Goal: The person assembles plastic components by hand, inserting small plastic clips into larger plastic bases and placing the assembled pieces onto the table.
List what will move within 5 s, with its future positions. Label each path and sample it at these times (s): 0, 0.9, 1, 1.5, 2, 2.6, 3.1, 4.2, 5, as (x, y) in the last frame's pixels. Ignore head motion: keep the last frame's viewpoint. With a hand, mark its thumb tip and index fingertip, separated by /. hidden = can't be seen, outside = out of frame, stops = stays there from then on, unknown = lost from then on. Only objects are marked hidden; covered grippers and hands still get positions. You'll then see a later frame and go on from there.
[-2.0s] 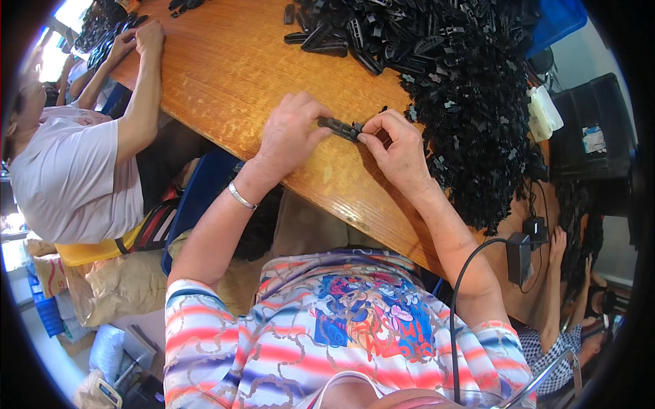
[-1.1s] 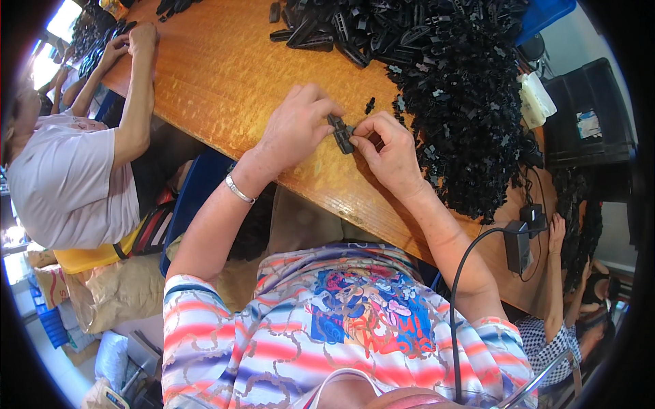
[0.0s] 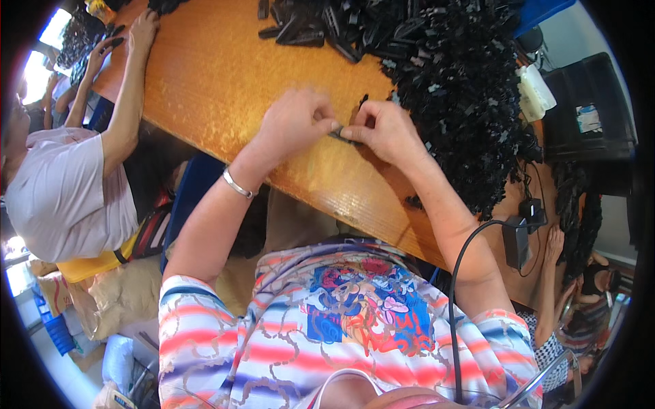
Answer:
black plastic base: (343, 135) (324, 163) stops
black plastic base: (306, 40) (315, 47) (322, 60) (326, 98) (326, 98) (346, 115) (343, 119) (318, 170) (318, 170)
black plastic base: hidden hidden hidden hidden hidden hidden hidden (349, 53) (351, 97)
small black plastic clip: (364, 99) (358, 112) (361, 111) (347, 98) (341, 96) hidden hidden hidden hidden
small black plastic clip: hidden hidden hidden hidden hidden hidden hidden (376, 144) (365, 126)
left hand: (332, 125)/(321, 120) (311, 56)/(312, 43) (319, 68)/(321, 55) (317, 102)/(313, 91) (318, 109)/(313, 99) (336, 109)/(342, 96) (337, 117)/(335, 107) (336, 56)/(343, 47) (336, 86)/(337, 80)
right hand: (342, 134)/(359, 131) (360, 119)/(363, 114) (358, 119)/(363, 111) (345, 108)/(359, 101) (345, 106)/(354, 100) (356, 115)/(361, 110) (349, 124)/(356, 119) (381, 150)/(381, 144) (372, 134)/(376, 126)

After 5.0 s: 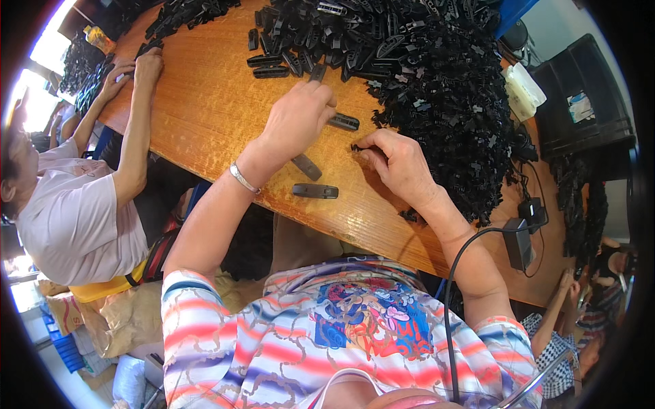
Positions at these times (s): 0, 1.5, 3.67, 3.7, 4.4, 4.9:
black plastic base: (341, 121) (331, 121) (312, 158) stops
black plastic base: hidden hidden (317, 78) (314, 76) (317, 103) (322, 108)
small black plastic clip: (356, 148) (346, 121) hidden hidden hidden hidden
small black plastic clip: hidden hidden (368, 146) (366, 143) (341, 133) (332, 110)
left hand: (327, 111)/(327, 106) (320, 125)/(319, 112) (313, 95)/(301, 82) (314, 91)/(303, 78) (302, 96)/(295, 93) (318, 115)/(315, 102)
right hand: (364, 155)/(367, 147) (353, 129)/(357, 125) (372, 152)/(372, 145) (370, 150)/(371, 142) (344, 143)/(354, 133) (339, 114)/(344, 109)

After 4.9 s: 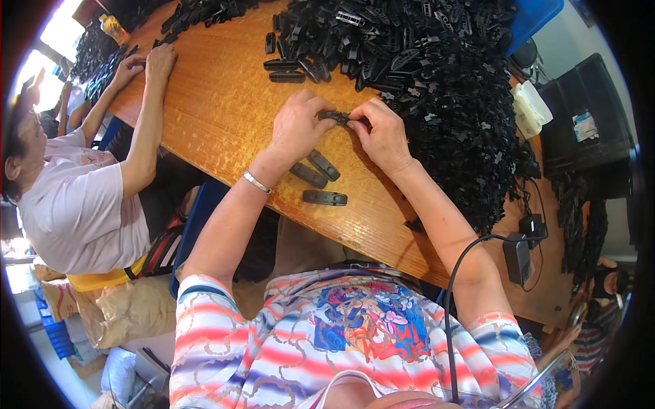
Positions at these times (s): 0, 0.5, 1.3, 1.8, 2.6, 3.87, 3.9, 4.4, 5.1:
black plastic base: (335, 117) (334, 119) (344, 126) (344, 132) (346, 152) hidden hidden hidden hidden
black plastic base: (287, 77) (287, 77) (287, 77) (287, 77) (287, 77) (287, 77) (287, 77) (295, 97) (294, 141)
small black plastic clip: hidden hidden hidden hidden hidden (354, 192) (352, 193) (347, 189) (314, 135)
left hand: (330, 123)/(328, 109) (331, 124)/(330, 110) (332, 127)/(334, 115) (335, 126)/(331, 118) (328, 140)/(326, 134) (249, 196)/(246, 192) (253, 182)/(251, 179) (291, 100)/(289, 90) (286, 147)/(280, 138)
right hand: (351, 124)/(356, 118) (352, 125)/(356, 120) (353, 131)/(359, 126) (350, 133)/(357, 128) (401, 181)/(408, 178) (354, 199)/(357, 192) (352, 198)/(355, 192) (347, 195)/(351, 188) (320, 145)/(327, 138)

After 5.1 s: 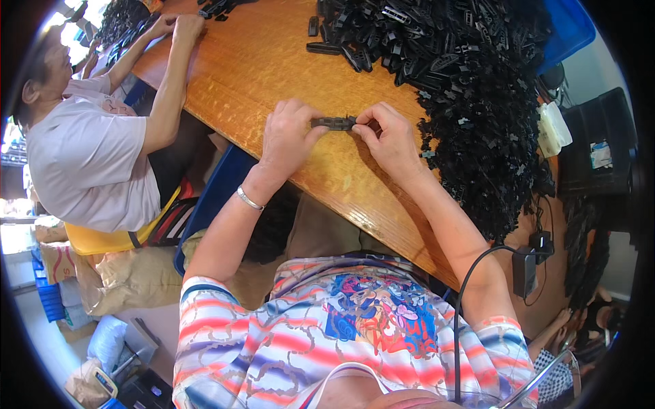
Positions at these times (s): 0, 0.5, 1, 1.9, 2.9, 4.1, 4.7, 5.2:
black plastic base: (334, 123) (334, 123) (337, 130) (340, 170) stops
black plastic base: (323, 48) (323, 48) (323, 48) (323, 48) (347, 109) (362, 128) (350, 128) (354, 135)
small black plastic clip: hidden hidden hidden hidden (371, 135) (375, 120) hidden hidden
left hand: (321, 129)/(316, 118) (325, 128)/(322, 118) (336, 135)/(334, 123) (334, 124)/(333, 117) (336, 125)/(333, 115) (355, 130)/(354, 116) (348, 135)/(347, 122) (347, 129)/(342, 127)
right hand: (356, 131)/(364, 125) (353, 131)/(359, 126) (352, 132)/(354, 126) (410, 133)/(420, 128) (372, 142)/(382, 136) (378, 129)/(384, 123) (361, 131)/(365, 125) (355, 137)/(365, 134)

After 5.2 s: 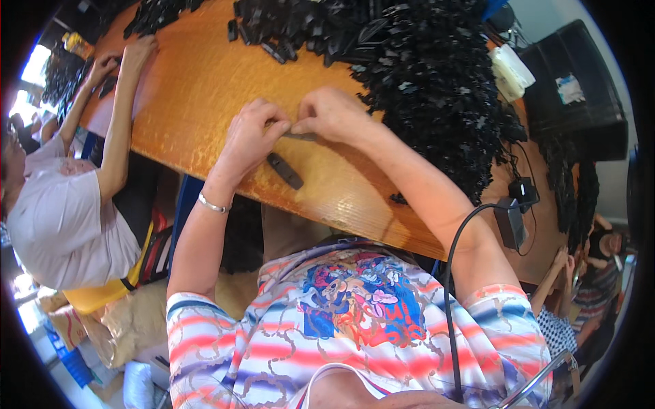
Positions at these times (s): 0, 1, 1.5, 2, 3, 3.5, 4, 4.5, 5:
black plastic base: (292, 131) (299, 159) stops
black plastic base: (273, 52) (279, 69) (271, 96) (274, 98) (288, 98) (300, 111) (291, 135) stops
black plastic base: hidden hidden hidden hidden hidden hidden (290, 45) (290, 53) (305, 86)
small black plastic clip: hidden (347, 121) (305, 110) (289, 96) hidden hidden hidden hidden hidden
small black plastic clip: hidden hidden hidden hidden hidden hidden (343, 148) (352, 150) (324, 90)
left hand: (285, 126)/(281, 125) (283, 77)/(277, 65) (266, 106)/(256, 92) (268, 106)/(260, 97) (288, 107)/(288, 94) (290, 101)/(286, 99) (284, 104)/(284, 98) (288, 60)/(292, 51) (290, 86)/(287, 78)
right hand: (295, 131)/(306, 125) (356, 127)/(353, 118) (310, 118)/(318, 109) (297, 103)/(301, 96) (298, 105)/(302, 98) (298, 107)/(314, 100) (344, 155)/(345, 145) (355, 152)/(356, 146) (328, 97)/(331, 91)

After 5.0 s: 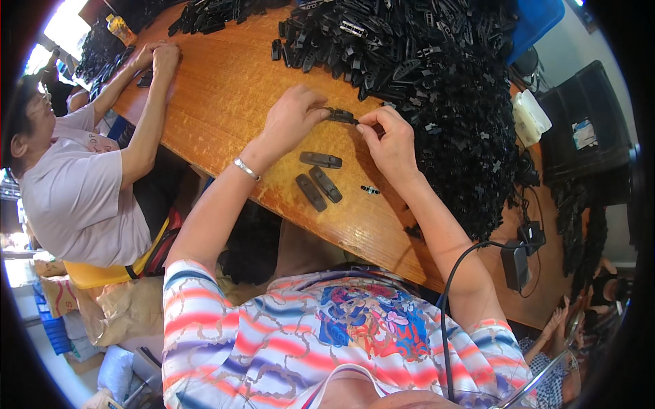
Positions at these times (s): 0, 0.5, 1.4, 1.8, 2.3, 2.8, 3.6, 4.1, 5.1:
black plastic base: (339, 116) (330, 114) (337, 125) (342, 133) (340, 174) hidden hidden hidden hidden
bunch of black plastic bases: hidden hidden hidden hidden hidden hidden (364, 107) (283, 111) (283, 111)
bunch of black plastic bases: hidden hidden hidden hidden hidden hidden hidden (408, 61) (332, 141)
left hand: (323, 113)/(322, 105) (320, 118)/(317, 108) (327, 127)/(331, 116) (334, 120)/(329, 115) (337, 183)/(338, 163) (339, 128)/(341, 109) (366, 113)/(370, 93) (418, 85)/(428, 70) (351, 122)/(358, 105)
right hand: (359, 128)/(362, 123) (349, 120)/(353, 115) (343, 128)/(347, 122) (342, 127)/(355, 125) (363, 201)/(366, 192) (357, 198)/(363, 193) (354, 192)/(361, 186) stops

